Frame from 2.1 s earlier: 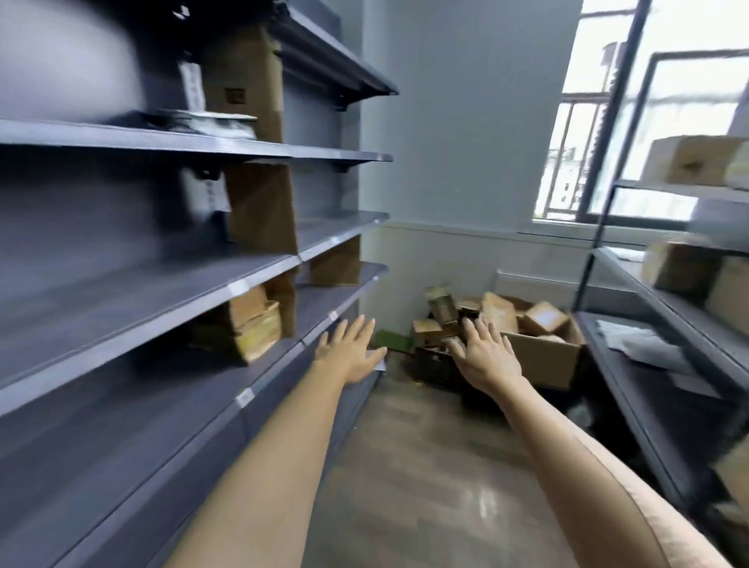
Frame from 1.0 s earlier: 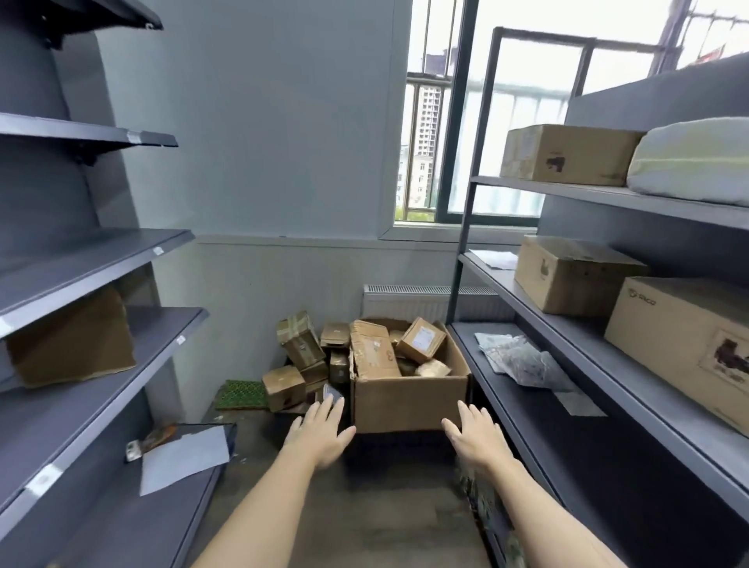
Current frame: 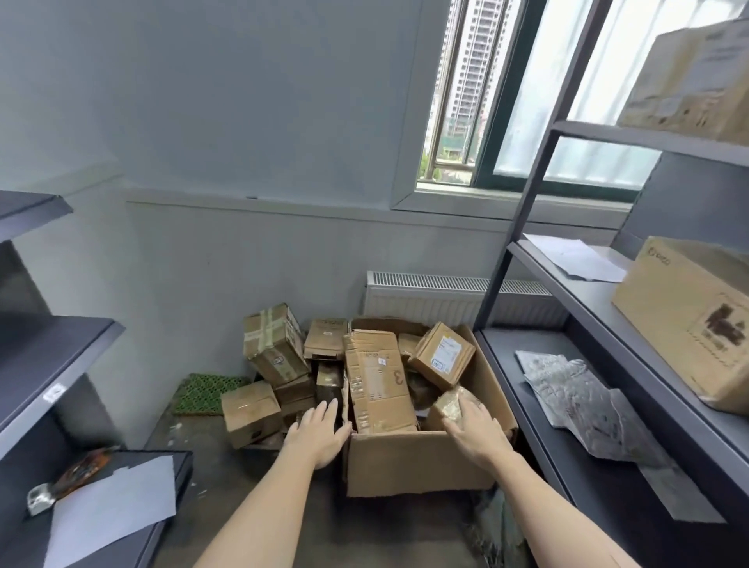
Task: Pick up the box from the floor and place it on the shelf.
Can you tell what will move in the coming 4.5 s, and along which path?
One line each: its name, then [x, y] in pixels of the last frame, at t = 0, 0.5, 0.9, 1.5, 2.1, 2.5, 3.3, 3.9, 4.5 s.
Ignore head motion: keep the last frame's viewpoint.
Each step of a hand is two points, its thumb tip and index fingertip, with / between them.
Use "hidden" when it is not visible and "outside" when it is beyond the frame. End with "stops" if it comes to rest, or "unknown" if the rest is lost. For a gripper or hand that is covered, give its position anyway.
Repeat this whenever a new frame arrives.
flat worn cardboard box marked 3: [378, 382] [378, 382] [378, 382] [379, 385] [371, 323] [365, 301] [270, 279] [148, 519] hidden
left hand: [348, 419]/[332, 393] [369, 385]/[352, 375] [368, 395]/[344, 403] [372, 415]/[366, 412] [352, 323]/[343, 322] [350, 272]/[349, 258] [225, 299]/[207, 307] outside unknown
right hand: [443, 414]/[456, 391] [431, 366]/[440, 355] [424, 380]/[430, 373] [398, 381]/[401, 375] [395, 304]/[407, 285] [399, 292]/[401, 282] [313, 269]/[314, 260] [213, 419]/[180, 406] unknown

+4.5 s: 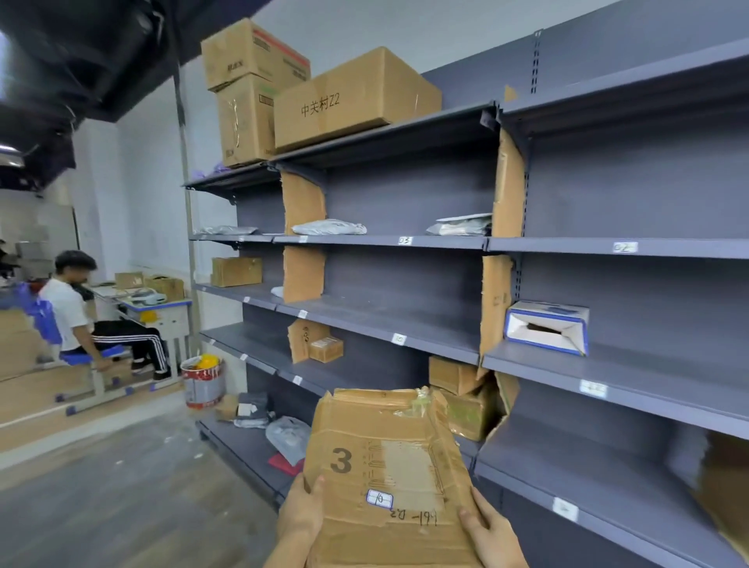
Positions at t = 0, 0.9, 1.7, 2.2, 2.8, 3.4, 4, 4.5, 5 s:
flat worn cardboard box marked 3: [389, 480] [397, 337] [396, 316] [398, 293] [413, 300] [420, 309] [406, 303] [399, 307] hidden
left hand: [315, 470]/[305, 474] [356, 325]/[348, 333] [370, 297]/[369, 304] [389, 297]/[383, 301] [388, 298]/[383, 299] [397, 311]/[389, 313] [402, 306]/[399, 296] [480, 356]/[487, 335] outside
right hand: [460, 498]/[471, 476] [439, 344]/[451, 340] [435, 315]/[441, 314] [433, 303]/[445, 306] [465, 312]/[479, 314] [483, 321]/[487, 319] [460, 310]/[470, 307] [509, 376]/[533, 360] outside

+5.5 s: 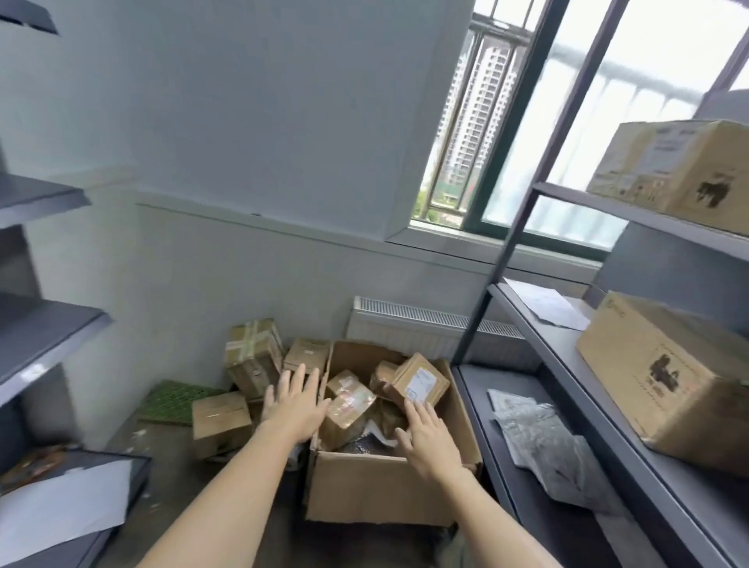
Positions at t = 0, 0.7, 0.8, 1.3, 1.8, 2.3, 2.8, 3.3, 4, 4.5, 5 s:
small cardboard box with label 14: [418, 384] [418, 384] [418, 384] [418, 384] [418, 384] [418, 384] [413, 381] [387, 370] [367, 372] [362, 364] [350, 363]
small cardboard box with yellow tape: [425, 440] [425, 440] [425, 440] [425, 440] [425, 440] [425, 440] [425, 440] [425, 440] [415, 433] [424, 395] [419, 388]
left hand: [329, 393]/[314, 363] [403, 361]/[394, 345] [408, 358]/[399, 343] [388, 355]/[379, 348] [387, 379]/[377, 373] [395, 381]/[386, 380] [398, 375]/[385, 374] [378, 376]/[362, 371] [358, 381]/[346, 375] [352, 372]/[339, 368] [340, 373]/[328, 372]
right hand: [397, 422]/[407, 391] [454, 393]/[461, 381] [457, 390]/[464, 379] [438, 381]/[446, 376] [434, 397]/[445, 401] [432, 396]/[433, 402] [429, 382]/[426, 386] [420, 387]/[422, 384] [428, 438]/[403, 416] [428, 381]/[432, 380] [432, 379]/[430, 387]

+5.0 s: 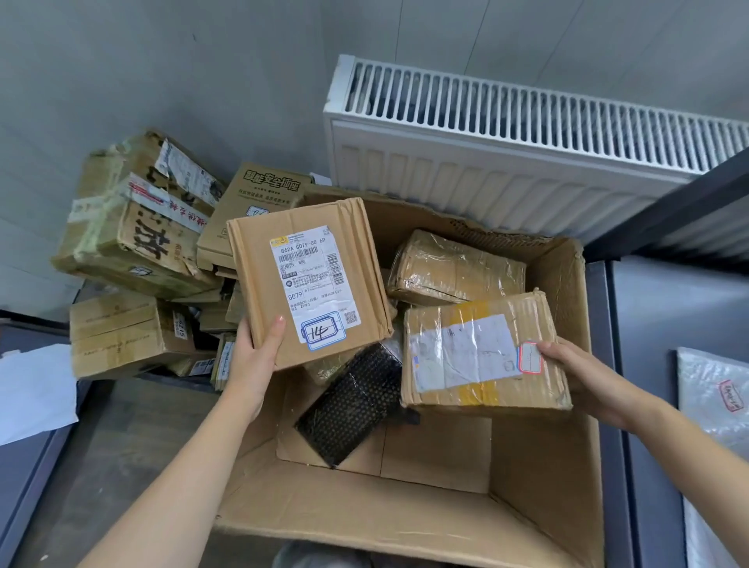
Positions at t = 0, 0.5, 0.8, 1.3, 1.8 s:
small cardboard box with label 14: [311, 282] [274, 269] [145, 283] hidden hidden
small cardboard box with yellow tape: [485, 354] [478, 325] [449, 261] hidden hidden
left hand: [280, 317]/[263, 299] [235, 308]/[217, 288] [101, 346]/[86, 329] unknown
right hand: [526, 352]/[516, 341] [534, 347]/[537, 308] [488, 315]/[510, 267] unknown

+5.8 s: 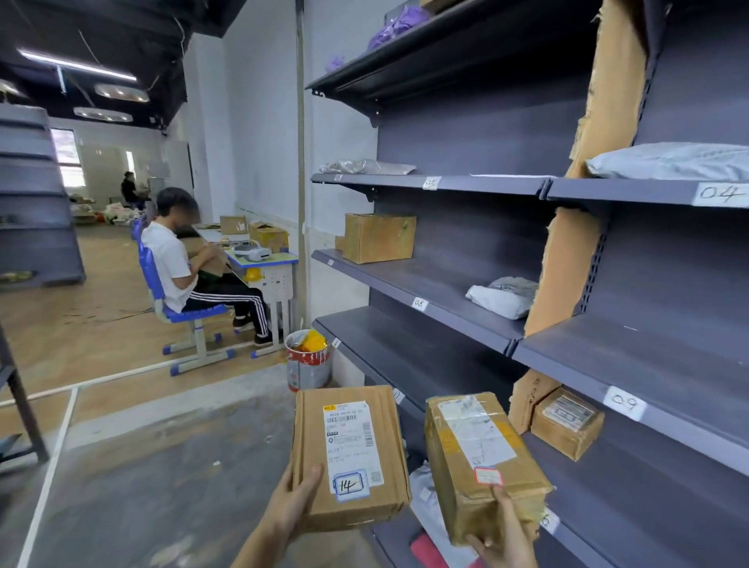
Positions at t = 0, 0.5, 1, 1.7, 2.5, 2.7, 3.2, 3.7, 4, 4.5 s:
small cardboard box with label 14: hidden [347, 392] [359, 356] [395, 349] [405, 344] [408, 342] [412, 341] [409, 342] [415, 355] [479, 436]
small cardboard box with yellow tape: hidden hidden [430, 392] [464, 382] [468, 384] [471, 380] [473, 372] [467, 369] stops

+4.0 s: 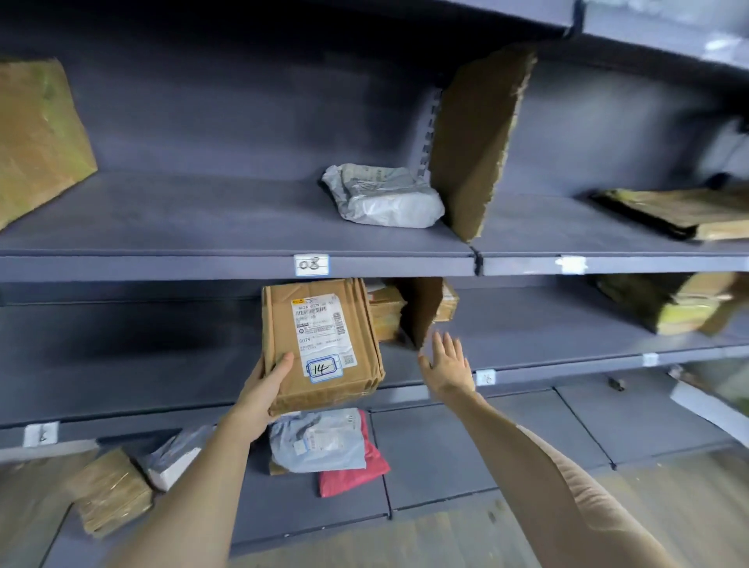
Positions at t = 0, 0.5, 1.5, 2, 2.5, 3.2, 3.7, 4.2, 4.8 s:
small cardboard box with label 14: [322, 342] [497, 374] outside outside outside outside outside outside [742, 303]
left hand: [293, 354]/[287, 350] [472, 373]/[458, 370] outside/[738, 390] outside outside outside/[743, 321] [743, 315]/[722, 318] outside/[728, 310] [742, 320]/[736, 313]
right hand: [421, 349]/[438, 329] [618, 402]/[640, 380] outside outside outside outside outside outside outside

